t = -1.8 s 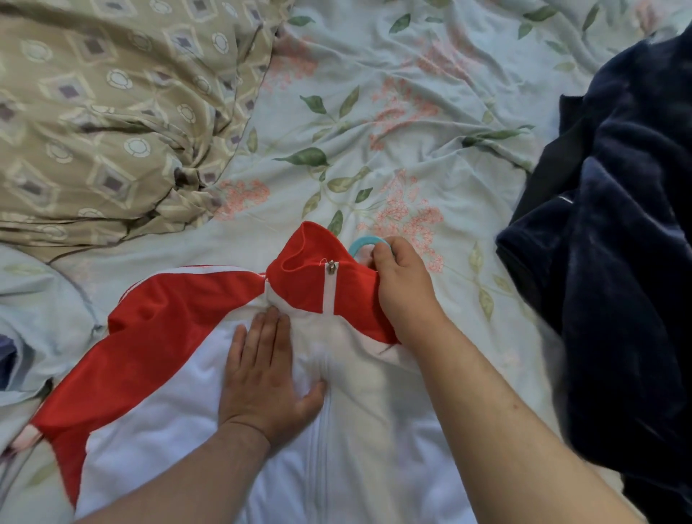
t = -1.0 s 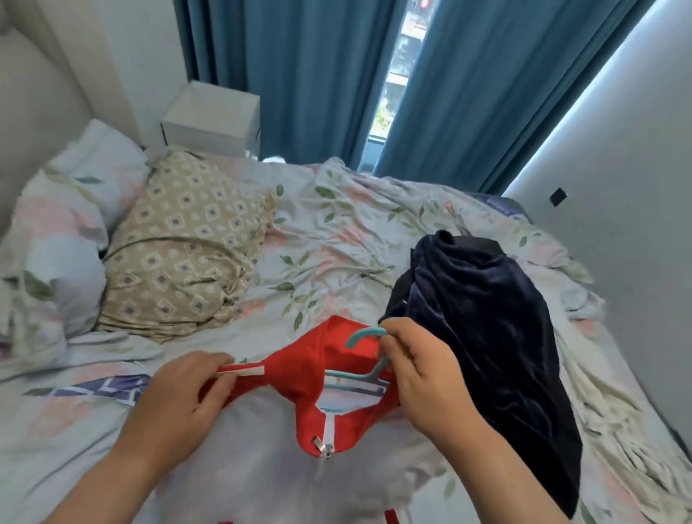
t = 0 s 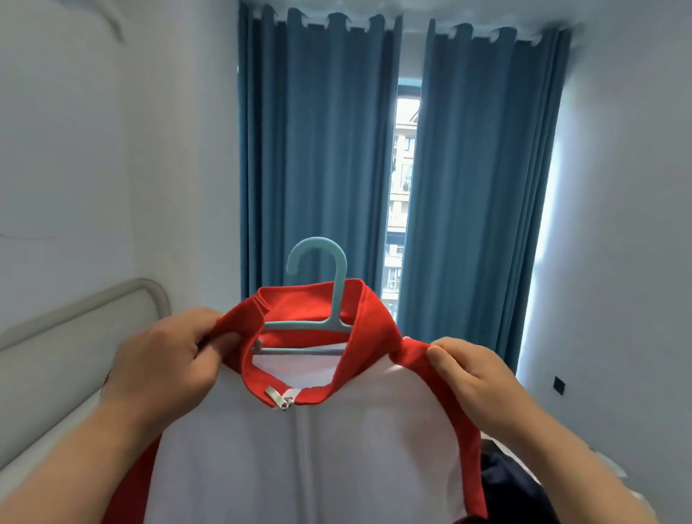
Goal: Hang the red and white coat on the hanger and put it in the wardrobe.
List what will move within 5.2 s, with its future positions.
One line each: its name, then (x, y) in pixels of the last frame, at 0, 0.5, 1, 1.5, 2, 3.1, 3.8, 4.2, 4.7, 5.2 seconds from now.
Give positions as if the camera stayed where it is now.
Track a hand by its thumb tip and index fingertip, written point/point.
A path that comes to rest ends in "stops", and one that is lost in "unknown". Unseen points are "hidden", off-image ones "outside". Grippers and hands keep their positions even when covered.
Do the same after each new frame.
red and white coat: (308, 454) (366, 387) (375, 398) (328, 456) outside hidden hidden hidden hidden hidden
blue hanger: (333, 322) (373, 242) (401, 230) (332, 251) (133, 377) hidden hidden hidden hidden hidden
left hand: (230, 340)/(236, 321) (259, 255)/(265, 260) (268, 233)/(275, 237) (194, 260)/(210, 281) unknown
right hand: (425, 348)/(437, 377) (490, 293)/(498, 301) (462, 267)/(495, 289) (412, 283)/(431, 306) (285, 343)/(319, 358) unknown

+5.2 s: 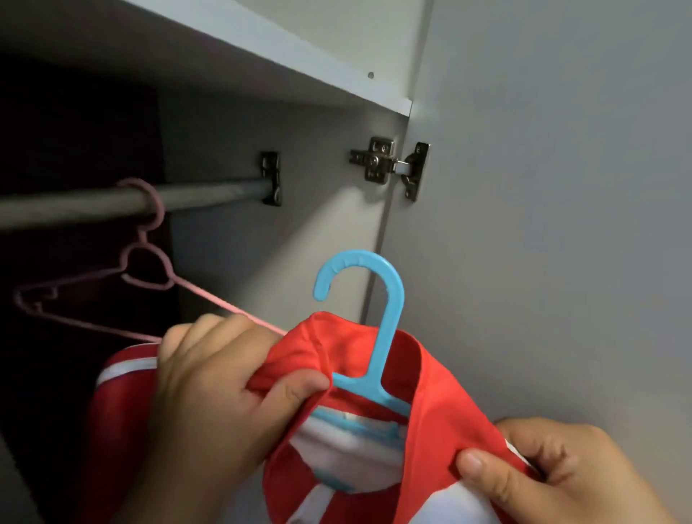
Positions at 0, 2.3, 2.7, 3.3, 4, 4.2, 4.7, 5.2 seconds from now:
red and white coat: (427, 465) hidden (284, 381) (267, 339) (261, 333) (261, 341) (263, 346) (263, 390)
blue hanger: (371, 384) hidden (320, 366) (284, 225) (258, 212) (261, 222) (267, 226) (284, 244)
pink hanger: (146, 297) (203, 316) (163, 309) (175, 323) (180, 323) (171, 324) (164, 305) (191, 360)
left hand: (330, 364)/(282, 363) (240, 207)/(188, 164) (157, 207)/(142, 181) (159, 185)/(149, 179) (163, 188)/(147, 175) (160, 191)/(145, 176) (170, 198)/(152, 176) (259, 267)/(212, 235)

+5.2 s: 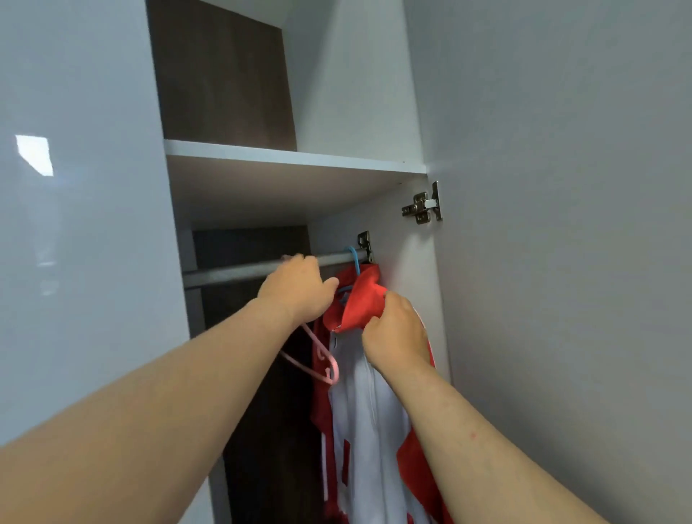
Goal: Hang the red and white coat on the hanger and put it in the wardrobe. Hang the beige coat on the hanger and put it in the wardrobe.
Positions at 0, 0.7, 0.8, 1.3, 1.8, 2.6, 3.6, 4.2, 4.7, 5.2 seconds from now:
red and white coat: (373, 416) (381, 428) (381, 428) (381, 428) hidden hidden hidden hidden hidden hidden
pink hanger: (306, 348) (282, 351) (282, 351) (282, 351) hidden hidden hidden hidden hidden hidden
left hand: (337, 278)/(314, 268) outside outside unknown
right hand: (381, 321)/(379, 302) outside outside outside unknown

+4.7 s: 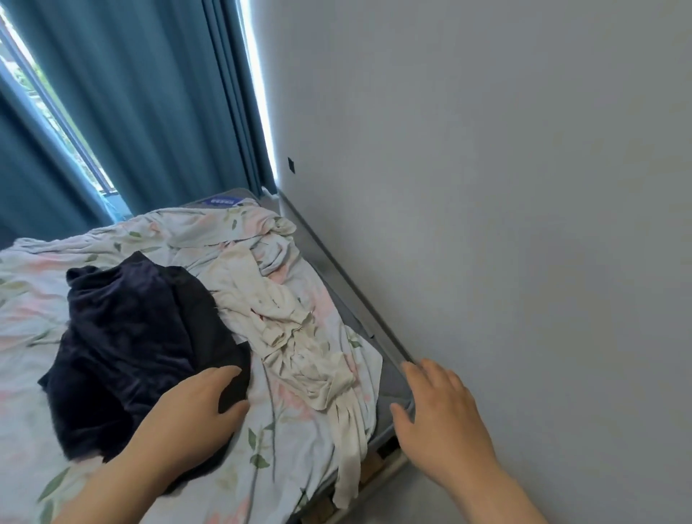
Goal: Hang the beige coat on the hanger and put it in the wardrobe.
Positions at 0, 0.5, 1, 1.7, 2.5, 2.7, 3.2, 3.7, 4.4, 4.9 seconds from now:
beige coat: (292, 340) (292, 340) (292, 340) (292, 340) (270, 327) (274, 330) (290, 367) (302, 374) (279, 380) (277, 396)
left hand: (249, 393)/(241, 354) (230, 364)/(214, 345) (242, 336)/(226, 329) (261, 344)/(251, 339) (265, 334)/(258, 332) (266, 338)/(262, 336) (301, 399)/(299, 390) (298, 352)/(278, 351) (234, 382)/(238, 377) (207, 426)/(204, 418)
right hand: (390, 397)/(401, 352) (333, 332)/(334, 304) (314, 319)/(313, 298) (277, 332)/(284, 313) (285, 332)/(289, 320) (287, 330)/(289, 320) (310, 378)/(302, 369) (306, 407)/(300, 407) (294, 375)/(285, 370) (309, 365)/(317, 354)

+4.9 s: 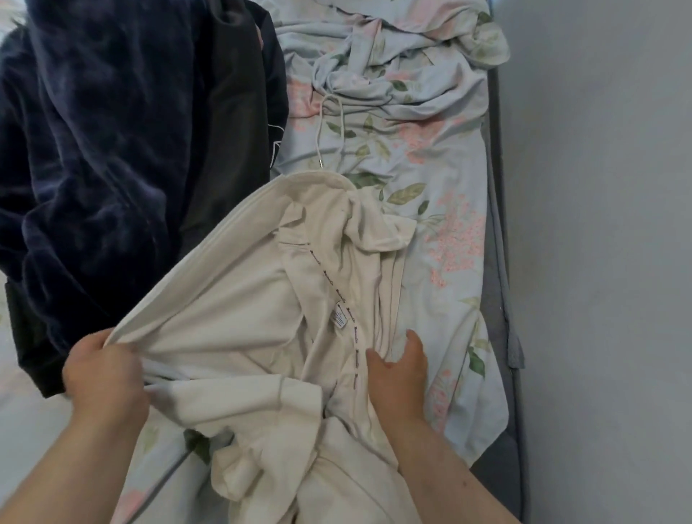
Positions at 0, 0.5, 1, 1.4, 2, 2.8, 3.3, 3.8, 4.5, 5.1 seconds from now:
beige coat: (287, 362) (384, 375) (427, 342) (405, 356) hidden hidden hidden hidden hidden hidden
left hand: (128, 352)/(136, 329) (335, 230)/(353, 185) (289, 224)/(275, 208) (256, 231)/(251, 239) (37, 77)/(17, 185) unknown
right hand: (371, 349)/(398, 333) (385, 368)/(386, 384) (422, 399)/(416, 387) (389, 419)/(386, 400) (658, 424)/(574, 161) unknown

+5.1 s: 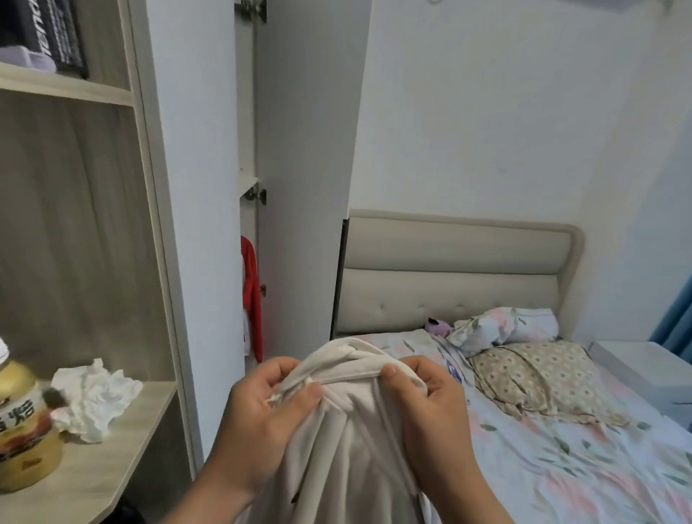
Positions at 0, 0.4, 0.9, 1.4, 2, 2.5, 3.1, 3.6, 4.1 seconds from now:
pink hanger: hidden hidden (236, 256) (236, 256) (236, 256) (203, 247) (200, 251) (193, 257) (204, 241)
beige coat: (346, 443) (349, 333) (300, 286) (285, 279) (277, 266) (276, 264) (277, 261) (274, 261) (274, 273)
left hand: (322, 389)/(320, 371) (336, 297)/(332, 297) (285, 265)/(283, 264) (267, 263)/(265, 261) (265, 251)/(262, 251) (263, 253)/(262, 248) (264, 248)/(260, 246) (258, 250)/(257, 247) (253, 260)/(255, 256)
right hand: (387, 374)/(385, 391) (371, 298)/(363, 292) (311, 265)/(309, 262) (290, 257)/(287, 260) (250, 241)/(249, 244) (224, 256)/(223, 261) (206, 259)/(215, 260) (217, 267)/(214, 268) (233, 256)/(235, 250)

